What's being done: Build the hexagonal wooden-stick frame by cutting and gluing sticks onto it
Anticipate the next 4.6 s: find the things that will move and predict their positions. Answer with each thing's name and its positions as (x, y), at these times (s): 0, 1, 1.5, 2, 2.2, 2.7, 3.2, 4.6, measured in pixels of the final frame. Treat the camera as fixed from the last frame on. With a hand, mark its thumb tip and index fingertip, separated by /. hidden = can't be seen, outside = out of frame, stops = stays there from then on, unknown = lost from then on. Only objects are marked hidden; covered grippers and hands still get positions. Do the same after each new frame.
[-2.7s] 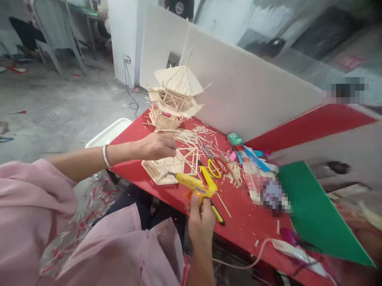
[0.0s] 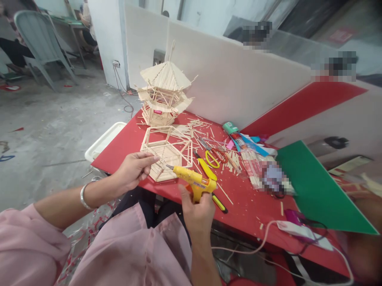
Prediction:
yellow hot glue gun: (197, 180) (197, 179) (198, 179) (235, 193) (246, 197) stops
short wooden stick: (155, 160) (157, 161) (158, 161) (168, 138) (170, 138) (172, 136) (174, 152) (166, 150)
left hand: (162, 157)/(154, 161) (166, 159)/(153, 164) (166, 159)/(153, 164) (167, 149)/(165, 153) (170, 152)/(163, 157) (175, 152)/(168, 155) (169, 150)/(170, 153) (162, 143)/(163, 148)

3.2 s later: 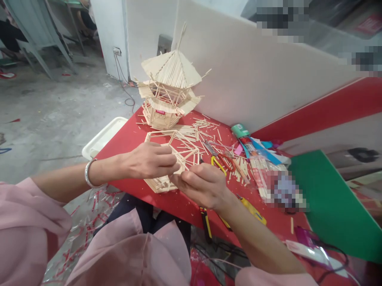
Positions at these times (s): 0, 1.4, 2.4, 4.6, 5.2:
short wooden stick: (178, 168) (168, 162) (169, 163) hidden hidden
left hand: (172, 166)/(173, 168) (164, 154)/(164, 158) (164, 155)/(165, 158) (134, 169)/(143, 168) (140, 205)/(149, 205)

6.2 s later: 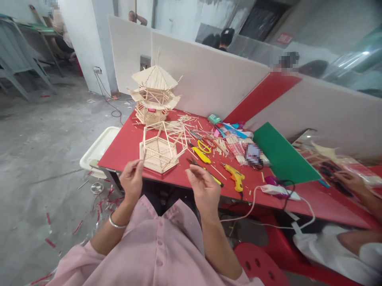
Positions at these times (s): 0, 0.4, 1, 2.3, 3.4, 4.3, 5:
left hand: (141, 163)/(142, 161) (146, 167)/(145, 157) (148, 170)/(150, 165) (130, 159)/(130, 160) (165, 140)/(165, 144) (167, 144)/(165, 146) (169, 144)/(168, 147)
right hand: (188, 172)/(190, 166) (178, 177)/(178, 165) (178, 177)/(178, 167) (190, 131)/(190, 131) (172, 175)/(164, 169) stops

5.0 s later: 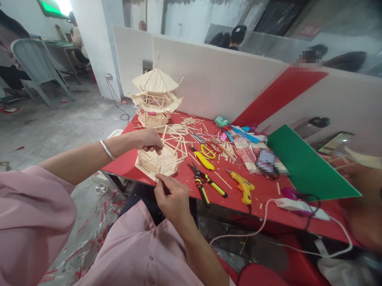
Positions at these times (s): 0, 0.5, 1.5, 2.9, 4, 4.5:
long wooden stick: (161, 156) (150, 160) (138, 124) (140, 126) stops
clear plastic ruler: hidden hidden hidden (220, 121) (184, 141) (187, 135)
left hand: (163, 149)/(160, 152) (157, 129)/(157, 132) (142, 128)/(139, 128) (144, 125)/(146, 126) (145, 127)/(143, 132) (144, 127)/(146, 129)
right hand: (160, 182)/(153, 176) (158, 195)/(153, 178) unknown

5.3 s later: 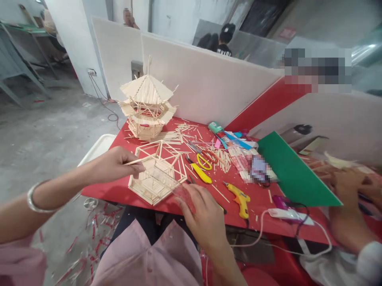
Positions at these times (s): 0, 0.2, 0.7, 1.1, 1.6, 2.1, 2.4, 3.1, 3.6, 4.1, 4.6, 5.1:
long wooden stick: (128, 164) (121, 178) (139, 180) stops
clear plastic ruler: (169, 180) (171, 186) (182, 186) (182, 184) (182, 184) (182, 184) (182, 184) (180, 181) (180, 181) stops
left hand: (144, 167)/(133, 172) (158, 173)/(146, 182) (163, 172)/(163, 170) (161, 170)/(164, 168) (160, 170)/(164, 169) (158, 168)/(164, 168) (158, 169)/(164, 168) (160, 170)/(164, 169) stops
right hand: (180, 197)/(183, 185) (177, 199)/(179, 186) (210, 198)/(206, 196) (207, 192)/(203, 193) (206, 193)/(201, 193) (206, 193)/(202, 193) (206, 193)/(201, 193) (205, 193)/(200, 191) (206, 193)/(200, 191) (205, 193)/(200, 191) (205, 193)/(200, 191) (204, 191)/(199, 181)

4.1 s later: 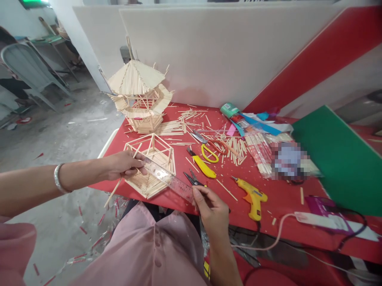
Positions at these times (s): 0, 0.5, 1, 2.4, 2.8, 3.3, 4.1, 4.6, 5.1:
right hand: (195, 191)/(192, 188) (195, 191)/(192, 188) (191, 189)/(189, 178) (178, 182)/(173, 176) stops

